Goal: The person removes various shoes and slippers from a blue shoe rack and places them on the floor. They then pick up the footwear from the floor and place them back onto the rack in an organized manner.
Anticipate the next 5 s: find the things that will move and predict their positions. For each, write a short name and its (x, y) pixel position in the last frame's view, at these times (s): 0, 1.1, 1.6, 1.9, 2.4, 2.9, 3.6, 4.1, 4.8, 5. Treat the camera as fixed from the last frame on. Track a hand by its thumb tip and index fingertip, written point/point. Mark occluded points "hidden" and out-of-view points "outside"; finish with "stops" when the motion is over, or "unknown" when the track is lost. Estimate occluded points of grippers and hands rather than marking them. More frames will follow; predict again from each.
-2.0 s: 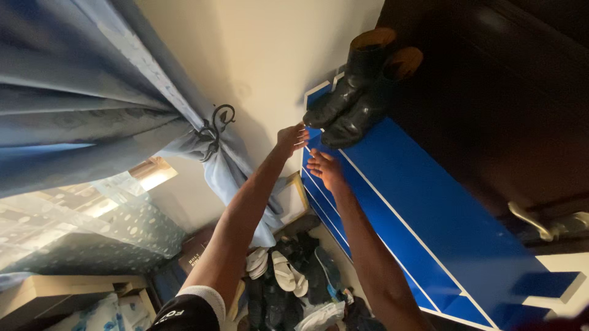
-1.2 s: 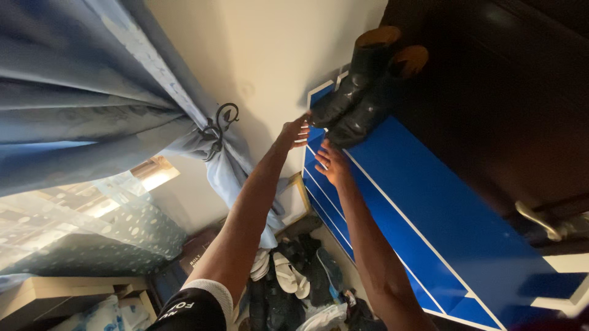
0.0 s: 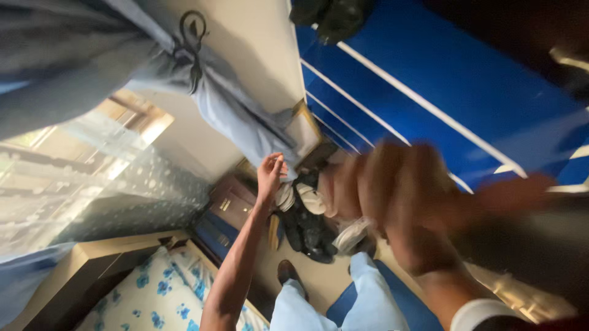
light blue suede loafer: (275, 232) (275, 232) (275, 232) (275, 232) (296, 224) (324, 226) (333, 219) (350, 195) (377, 182) (406, 161)
light blue suede loafer: hidden hidden hidden hidden hidden hidden (275, 244) (322, 219) (326, 157) (347, 163)
left hand: (280, 158)/(281, 156) (288, 245)/(267, 234) (301, 233)/(295, 227) (296, 221)/(288, 216) (303, 220)/(292, 213) (306, 229)/(300, 218) (298, 238)/(290, 236) (325, 196)/(320, 200) (358, 142)/(337, 146) (372, 115)/(346, 124)
right hand: (363, 152)/(353, 160) (310, 237)/(318, 216) (318, 237)/(322, 221) (318, 224)/(320, 210) (309, 222)/(312, 208) (319, 218)/(323, 207) (328, 216)/(329, 208) (345, 168)/(346, 166) (386, 146)/(398, 113) (400, 160)/(463, 113)

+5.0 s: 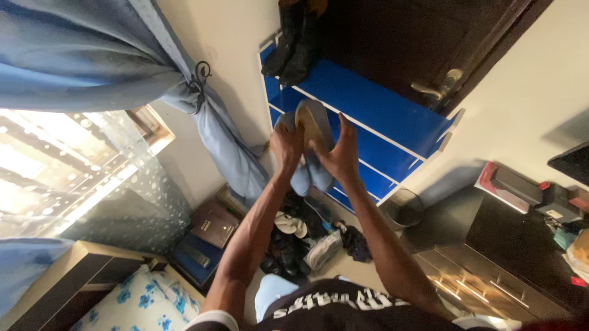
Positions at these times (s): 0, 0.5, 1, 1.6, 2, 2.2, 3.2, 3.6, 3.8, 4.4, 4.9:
light blue suede loafer: (316, 143) (366, 110) (359, 79) (350, 72) (352, 75) (352, 75) (344, 80) (344, 78) (341, 82) stops
light blue suede loafer: (291, 154) (316, 124) (322, 85) (326, 79) (327, 73) (327, 72) (328, 67) (328, 67) (328, 67) (328, 66) (329, 59)
left hand: (301, 123)/(289, 130) (329, 89)/(319, 87) (342, 63)/(336, 58) (328, 102)/(308, 92) (323, 97)/(305, 87) (324, 96)/(307, 86) (322, 105)/(319, 106) (324, 100)/(320, 102) (319, 98)/(304, 105) (307, 96)/(308, 100) (300, 94)/(305, 99)
right hand: (314, 143)/(338, 115) (363, 115)/(365, 114) (357, 84)/(365, 83) (337, 99)/(349, 74) (333, 96)/(350, 79) (333, 95)/(350, 79) (348, 80)/(351, 74) (349, 72)/(357, 59) (355, 70)/(372, 52) (351, 74)/(361, 57) (347, 83)/(357, 55)

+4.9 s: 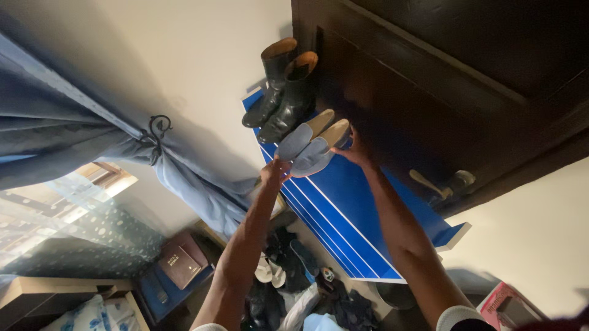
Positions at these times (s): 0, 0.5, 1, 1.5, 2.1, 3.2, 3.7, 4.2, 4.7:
light blue suede loafer: (319, 149) (318, 149) (324, 146) (349, 138) stops
light blue suede loafer: (304, 136) (303, 135) (327, 126) stops
black lace-up shoe: (242, 300) (242, 300) (242, 300) (242, 300) (242, 300) (261, 288) (253, 320) (229, 301) (349, 193)
black lace-up shoe: hidden hidden hidden hidden (264, 309) (286, 282) (275, 308) (294, 304) (409, 251)
left hand: (277, 153)/(284, 157) (282, 154)/(286, 162) (297, 159)/(299, 164) (276, 183)/(259, 180) (229, 295)/(205, 282) (266, 288)/(265, 280) (256, 325)/(250, 315) (245, 304)/(236, 301) (363, 198)/(353, 187)
right hand: (331, 152)/(348, 121) (336, 157)/(344, 125) (337, 154)/(345, 130) (326, 184)/(359, 164) (283, 257)/(295, 236) (283, 276)/(285, 271) (283, 321)/(281, 305) (286, 317)/(305, 280) (376, 263)/(397, 227)

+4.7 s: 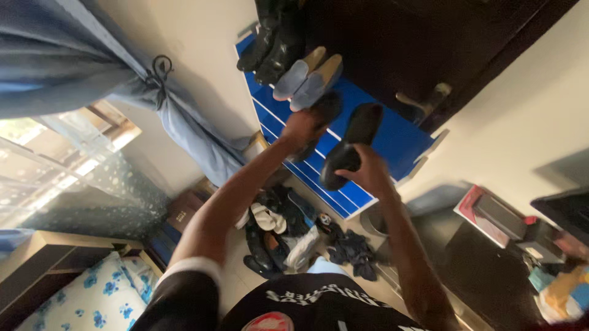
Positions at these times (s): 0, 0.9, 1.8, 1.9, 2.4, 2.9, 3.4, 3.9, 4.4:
black lace-up shoe: (315, 125) (340, 104) (339, 102) (339, 102) (337, 103) (337, 104) (338, 106) (350, 116) (371, 137)
black lace-up shoe: (352, 147) (366, 122) (360, 116) (360, 116) (360, 114) (360, 115) (365, 125) (380, 135) (399, 151)
left hand: (326, 128)/(319, 122) (328, 135)/(315, 110) (328, 130)/(315, 110) (328, 130)/(316, 111) (327, 129)/(314, 112) (327, 130)/(314, 113) (327, 133)/(316, 119) (339, 144)/(327, 130) (360, 165)/(346, 148)
right hand: (336, 172)/(351, 143) (348, 148)/(360, 122) (342, 134)/(356, 105) (341, 134)/(356, 107) (340, 132)/(361, 104) (342, 134)/(361, 110) (351, 141)/(364, 121) (368, 153)/(382, 131) (386, 168)/(400, 144)

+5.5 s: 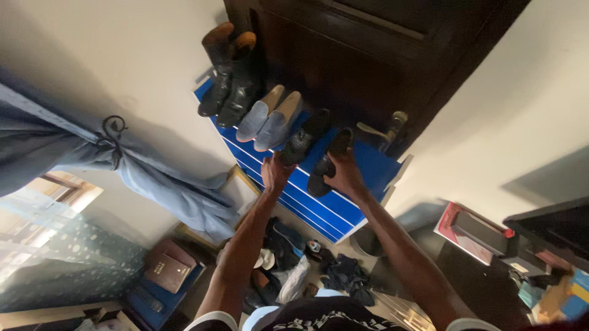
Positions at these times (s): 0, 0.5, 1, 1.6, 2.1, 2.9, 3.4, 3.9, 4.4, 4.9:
black lace-up shoe: (305, 138) (307, 136) (309, 135) (311, 134) (326, 139) stops
black lace-up shoe: (329, 163) (328, 152) (329, 150) (331, 149) (331, 144) (375, 124) stops
black loafer with tan insole: hidden hidden hidden hidden hidden (243, 301) (243, 301) (243, 301) (252, 296) outside
black loafer with tan insole: (265, 285) (265, 285) (265, 285) (265, 285) (265, 285) (265, 285) (265, 285) (265, 285) (275, 278) (279, 302)
left hand: (297, 167)/(281, 155) (296, 164)/(280, 152) (298, 164)/(284, 153) (298, 167)/(283, 149) (282, 202)/(260, 178) (205, 312)/(166, 303) (239, 316)/(219, 299) (266, 278)/(267, 276) (277, 273)/(273, 266) (279, 289)/(272, 285)
right hand: (326, 178)/(331, 152) (322, 166)/(328, 141) (323, 164)/(331, 138) (323, 163)/(334, 136) (321, 159)/(334, 130) (262, 266)/(276, 242) (266, 280)/(269, 258) (279, 265)/(274, 251) (283, 265)/(283, 263) (289, 288)/(292, 280)

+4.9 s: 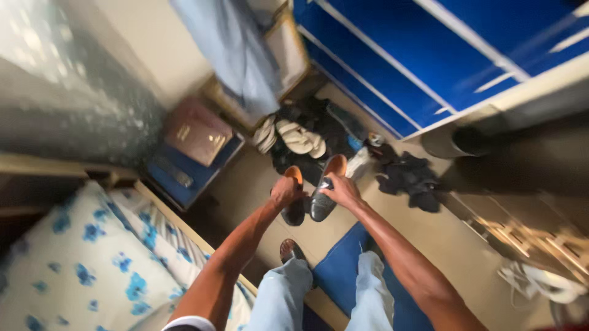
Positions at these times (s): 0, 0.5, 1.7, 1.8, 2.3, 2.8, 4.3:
black loafer with tan insole: (293, 196) outside (510, 27) (490, 46) (469, 64) (471, 62) hidden
black loafer with tan insole: (328, 188) outside (552, 50) (528, 68) (495, 102) (498, 106) hidden
left hand: (306, 191)/(296, 185) (401, 107)/(405, 84) (449, 83)/(442, 43) (449, 84)/(441, 48) (448, 83)/(448, 50) (447, 85)/(457, 53) (325, 128)/(303, 97)
right hand: (323, 189)/(328, 179) (447, 121)/(470, 99) (466, 86)/(497, 84) (461, 88)/(490, 88) (462, 89)/(493, 87) (459, 92)/(472, 98) (369, 126)/(400, 121)

